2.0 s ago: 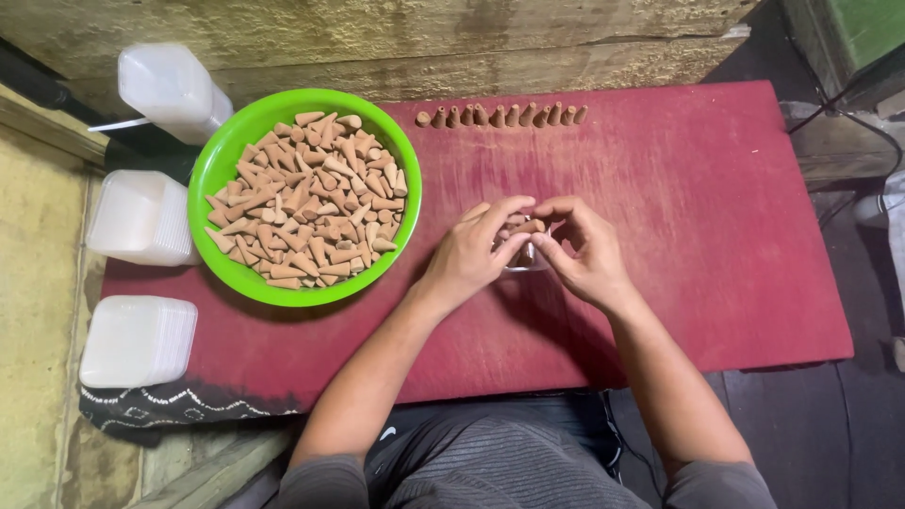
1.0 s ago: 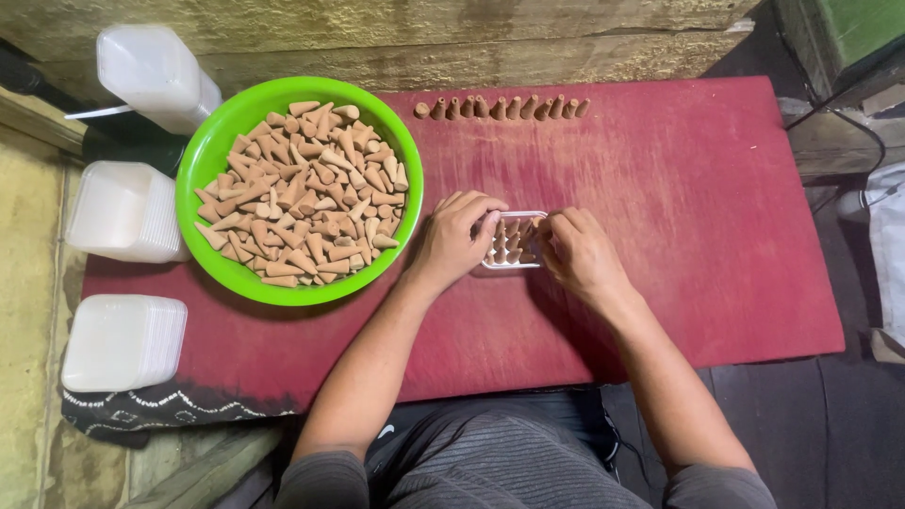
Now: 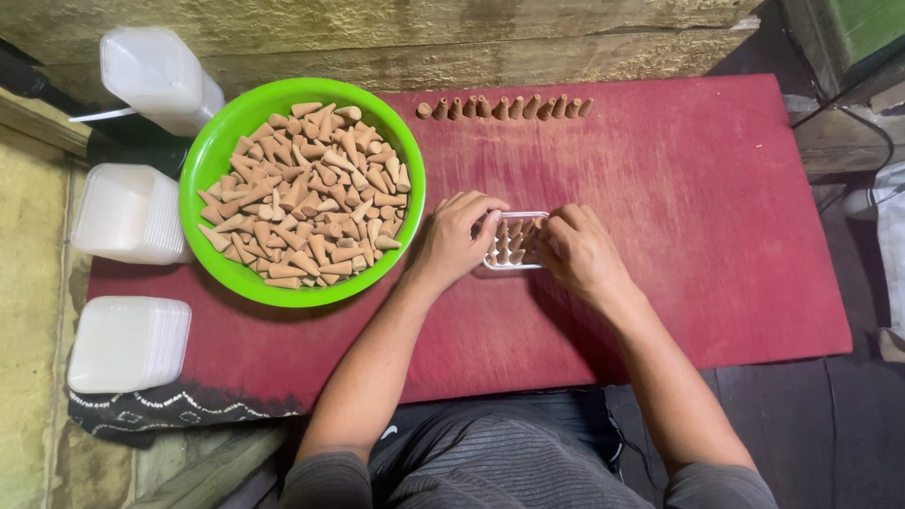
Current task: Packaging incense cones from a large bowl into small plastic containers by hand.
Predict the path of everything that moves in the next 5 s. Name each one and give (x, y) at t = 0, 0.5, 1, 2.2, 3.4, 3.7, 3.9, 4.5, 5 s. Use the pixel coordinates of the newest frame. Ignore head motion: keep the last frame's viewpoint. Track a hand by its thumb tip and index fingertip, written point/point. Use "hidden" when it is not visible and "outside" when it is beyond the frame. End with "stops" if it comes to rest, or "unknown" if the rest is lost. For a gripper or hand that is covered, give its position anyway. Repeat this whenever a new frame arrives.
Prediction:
brown incense cone: hidden hidden hidden hidden (262, 211) (452, 239) (518, 234) (546, 252) (544, 255)
brown incense cone: hidden hidden hidden hidden (444, 189) (588, 183) (599, 184) (563, 225) (559, 229)
left hand: (499, 212)/(508, 211) (498, 219)/(485, 235) (376, 290)/(387, 285) (304, 205)/(290, 191) (264, 215)/(256, 192) (454, 243)/(463, 225) (518, 241)/(529, 219) (550, 261)/(547, 256) (546, 266)/(545, 258)
right hand: (543, 245)/(550, 239) (556, 230)/(571, 236) (493, 230)/(498, 225) (364, 157)/(355, 148) (445, 194)/(436, 174) (594, 187)/(594, 166) (605, 190)/(606, 172) (563, 229)/(559, 215) (555, 242)/(556, 230)

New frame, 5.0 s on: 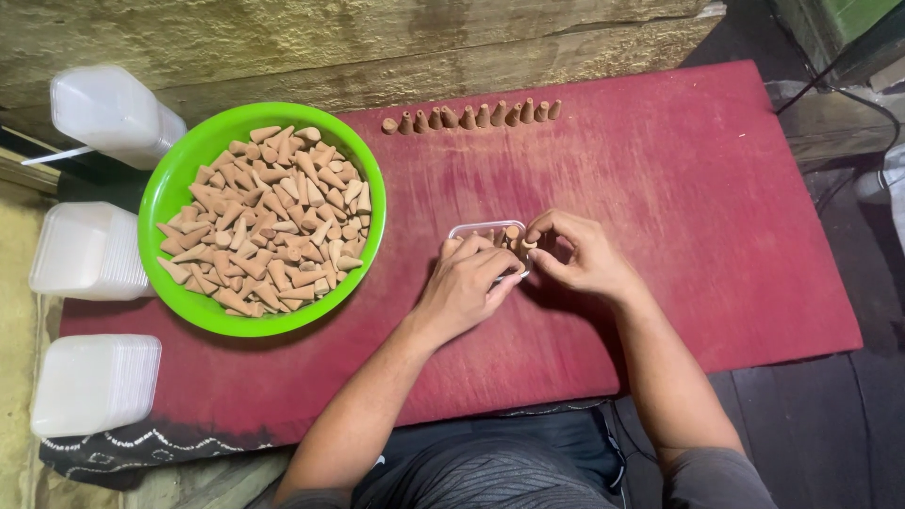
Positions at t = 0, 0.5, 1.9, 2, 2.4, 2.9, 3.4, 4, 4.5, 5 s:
brown incense cone: (532, 238) (529, 245) (521, 258) (521, 258) (521, 258) (521, 258) (521, 258) (521, 258) (521, 258) hidden
left hand: (520, 278)/(519, 269) (517, 280)/(519, 269) (468, 232)/(478, 225) (466, 232)/(478, 228) (468, 235)/(481, 232) (471, 236)/(480, 235) (479, 240)/(466, 257) (450, 231)/(451, 231) (344, 357)/(350, 327) (269, 346)/(289, 344)
right hand: (528, 252)/(529, 239) (524, 258)/(528, 250) (562, 200)/(569, 224) (565, 200)/(571, 224) (563, 200)/(569, 225) (557, 205)/(565, 229) (556, 201)/(554, 211) (552, 204)/(558, 227) (568, 201)/(565, 202) (507, 261)/(504, 266)

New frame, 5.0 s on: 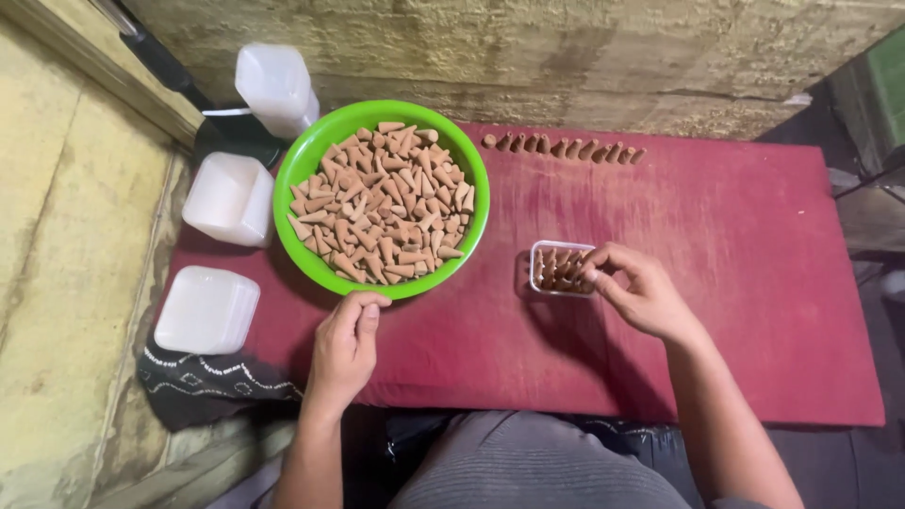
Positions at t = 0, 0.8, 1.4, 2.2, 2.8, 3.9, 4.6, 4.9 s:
brown incense cone: hidden hidden (441, 152) (543, 190) (593, 213) (589, 249) (571, 250) (571, 252)
brown incense cone: hidden hidden hidden hidden hidden (527, 244) (547, 248) (547, 251)
left hand: (371, 304)/(386, 306) (328, 215)/(332, 204) (336, 215)/(336, 198) (417, 198)/(415, 162) (400, 181)/(399, 156) (531, 253)/(531, 240) (548, 257)/(545, 255) (547, 262)/(542, 259)
right hand: (586, 273)/(582, 277) (399, 174)/(396, 152) (441, 173)/(437, 144) (542, 191)/(543, 170) (599, 211)/(597, 190) (593, 251)/(595, 228) (573, 251)/(576, 239) (573, 252)/(576, 242)

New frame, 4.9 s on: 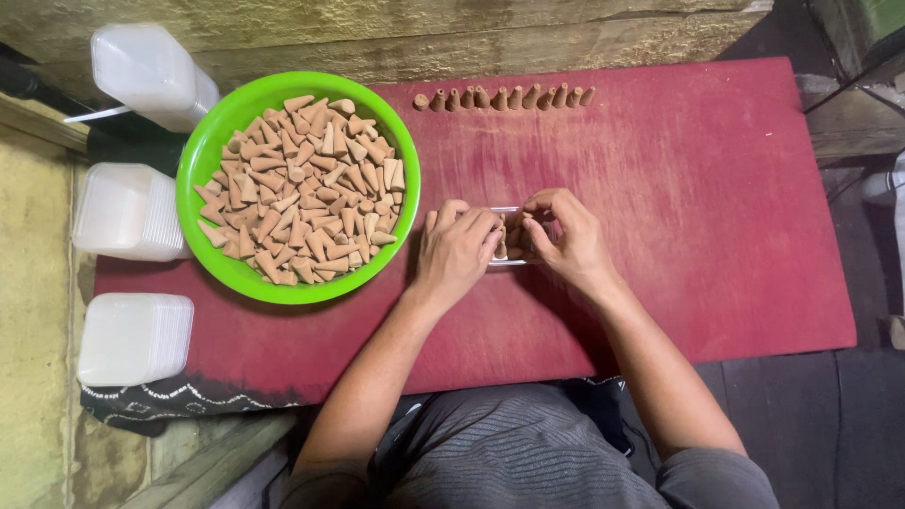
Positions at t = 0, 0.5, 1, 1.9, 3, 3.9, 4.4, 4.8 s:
brown incense cone: hidden hidden hidden hidden hidden (326, 177) (476, 181) (530, 212)
left hand: (500, 233)/(493, 232) (499, 233)/(496, 228) (474, 246)/(461, 256) (239, 265)/(234, 231) (238, 276)/(179, 238) (235, 270)/(224, 237) (240, 269)/(245, 241) (265, 274)/(269, 247)
right hand: (526, 219)/(527, 208) (527, 220)/(528, 207) (526, 213)/(531, 202) (323, 196)/(312, 182) (302, 182)/(275, 167) (342, 174)/(325, 146) (483, 176)/(489, 151) (533, 218)/(536, 196)

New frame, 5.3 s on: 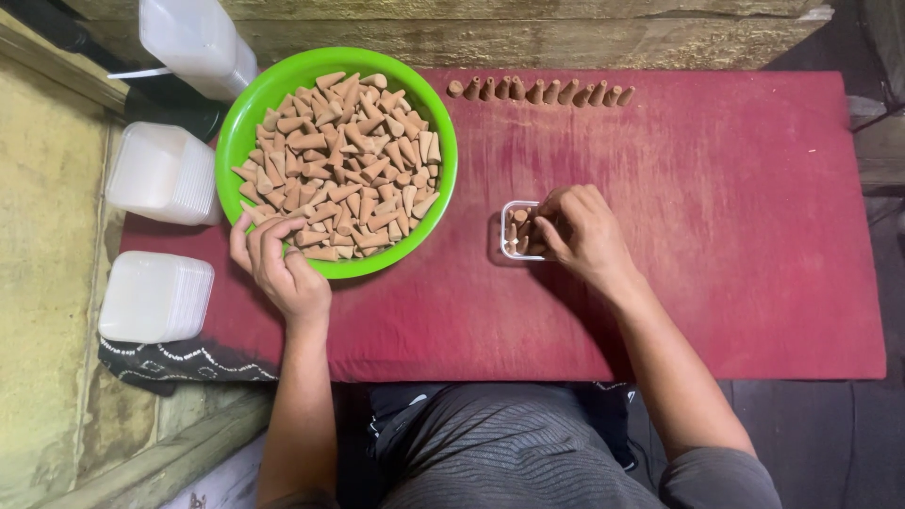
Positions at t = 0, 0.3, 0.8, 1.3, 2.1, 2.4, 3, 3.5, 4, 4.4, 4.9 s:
left hand: (293, 249)/(305, 227) (292, 249)/(306, 226) (295, 249)/(306, 224) (314, 178)/(312, 146) (311, 193)/(307, 161) (333, 214)/(328, 171) (274, 198)/(285, 144) (289, 198)/(310, 160) (334, 225)/(327, 178) (326, 209)/(329, 179) (353, 229)/(378, 225)
right hand: (537, 219)/(546, 213) (538, 223)/(545, 218) (547, 214)/(555, 213) (479, 171)/(487, 159) (371, 169)/(355, 158) (360, 203)/(346, 178) (347, 191)/(339, 184) (404, 115)/(397, 104) (402, 119)/(394, 114) (394, 123)/(388, 118) (389, 129)/(383, 125)

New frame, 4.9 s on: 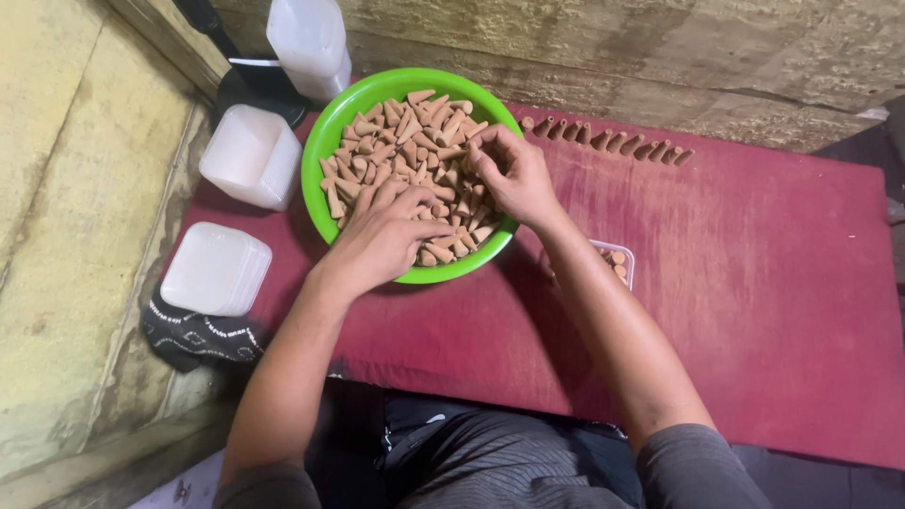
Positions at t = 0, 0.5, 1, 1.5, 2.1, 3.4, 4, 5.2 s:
brown incense cone: (474, 144) (480, 137) (548, 155) (640, 244) (603, 254) (599, 257) hidden hidden
brown incense cone: hidden hidden (394, 218) (454, 229) (567, 259) (575, 265) (573, 266) hidden
left hand: (422, 238)/(445, 238) (432, 212)/(427, 206) (390, 224)/(393, 205) (448, 234)/(449, 217) (563, 265)/(563, 257) (571, 275)/(567, 271) (474, 289)/(486, 287) (342, 232)/(348, 191)
right hand: (473, 152)/(468, 148) (478, 144)/(473, 138) (545, 164)/(540, 146) (647, 251)/(651, 234) (605, 263)/(609, 255) (624, 250)/(624, 249) (627, 252)/(626, 263) (420, 250)/(403, 207)

